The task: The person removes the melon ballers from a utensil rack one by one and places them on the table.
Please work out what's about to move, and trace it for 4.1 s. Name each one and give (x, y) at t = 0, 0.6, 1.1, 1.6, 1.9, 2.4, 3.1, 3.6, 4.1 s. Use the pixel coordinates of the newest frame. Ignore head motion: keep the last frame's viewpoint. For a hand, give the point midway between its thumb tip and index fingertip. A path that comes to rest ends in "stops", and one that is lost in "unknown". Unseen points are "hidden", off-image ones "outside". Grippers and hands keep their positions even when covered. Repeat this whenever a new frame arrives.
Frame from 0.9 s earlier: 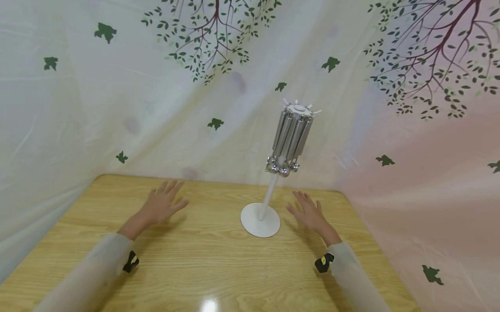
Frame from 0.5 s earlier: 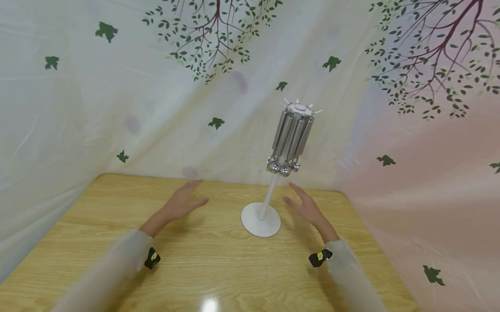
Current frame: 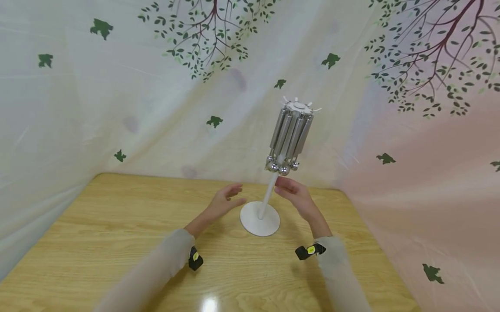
white utensil rack: (275, 173) (275, 173) (273, 173) (248, 169) (231, 166) (211, 164) (200, 163) stops
left hand: (244, 191) (266, 199) (265, 200) (242, 195) (227, 192) (209, 191) (199, 190) stops
right hand: (276, 185) (271, 186) (270, 184) (246, 179) (229, 176) (210, 175) (200, 173) stops

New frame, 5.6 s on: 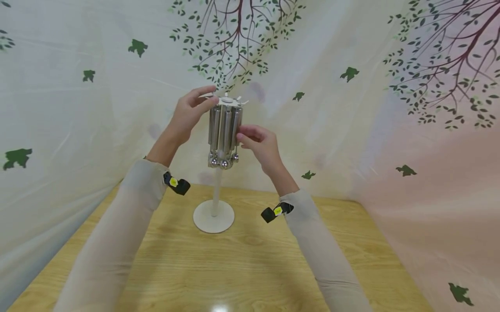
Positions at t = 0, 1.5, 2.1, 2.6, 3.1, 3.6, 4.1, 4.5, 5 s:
steel melon baller: hidden (229, 141) (229, 141) (238, 141) (241, 142) (244, 139) (253, 157) (261, 174) (262, 194)
right hand: (239, 132) (237, 137) (238, 137) (239, 137) (241, 137) (245, 134) (255, 152) (263, 169) (263, 188)

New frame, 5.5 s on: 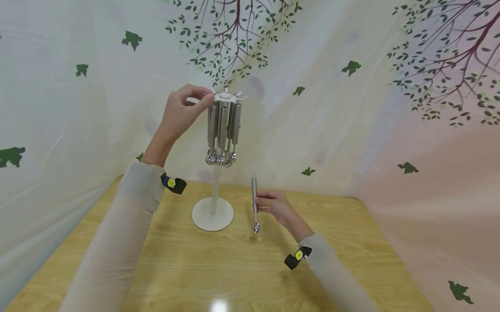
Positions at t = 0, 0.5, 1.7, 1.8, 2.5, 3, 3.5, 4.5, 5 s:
steel melon baller: (255, 205) (252, 212) (244, 216) (243, 217) (242, 222) stops
right hand: (256, 198) (253, 205) (244, 209) (244, 210) (242, 215) (241, 215) (242, 216) (237, 160) (228, 129)

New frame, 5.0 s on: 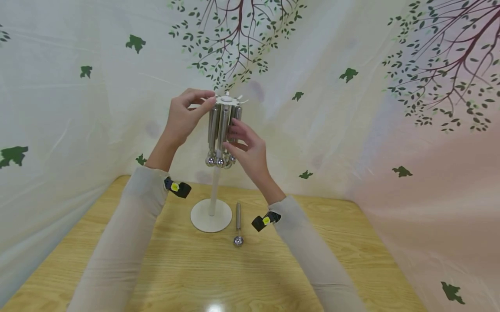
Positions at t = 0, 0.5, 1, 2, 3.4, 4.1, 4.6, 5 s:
steel melon baller: (223, 136) (223, 136) (223, 137) (227, 139) (256, 200) (253, 219) (251, 222) (248, 223)
right hand: (229, 131) (226, 133) (225, 133) (230, 132) (258, 192) (255, 211) (252, 214) (250, 216)

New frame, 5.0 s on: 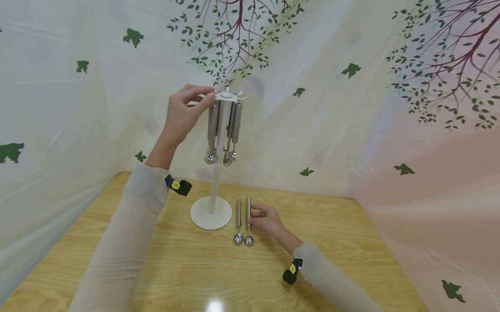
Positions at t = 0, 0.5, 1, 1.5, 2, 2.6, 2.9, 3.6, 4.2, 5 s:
right hand: (250, 214) (248, 214) (249, 215) (247, 216) (248, 218) (247, 216) (250, 202) (247, 142) (240, 124) (239, 125)

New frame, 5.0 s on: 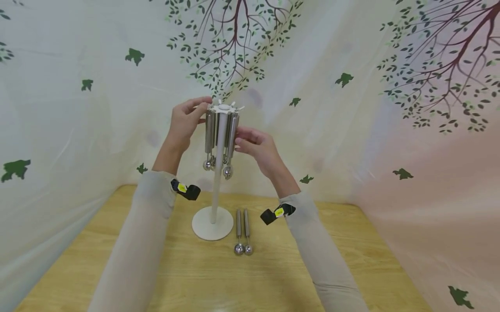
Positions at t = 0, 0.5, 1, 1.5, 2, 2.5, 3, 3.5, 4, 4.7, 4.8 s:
steel melon baller: (230, 146) (230, 146) (233, 146) (236, 148) (237, 148) (238, 148) (241, 142) (248, 150) (260, 173) (262, 205) (261, 209)
right hand: (237, 135) (235, 138) (237, 139) (239, 139) (239, 139) (240, 139) (243, 134) (252, 141) (263, 164) (263, 196) (262, 200)

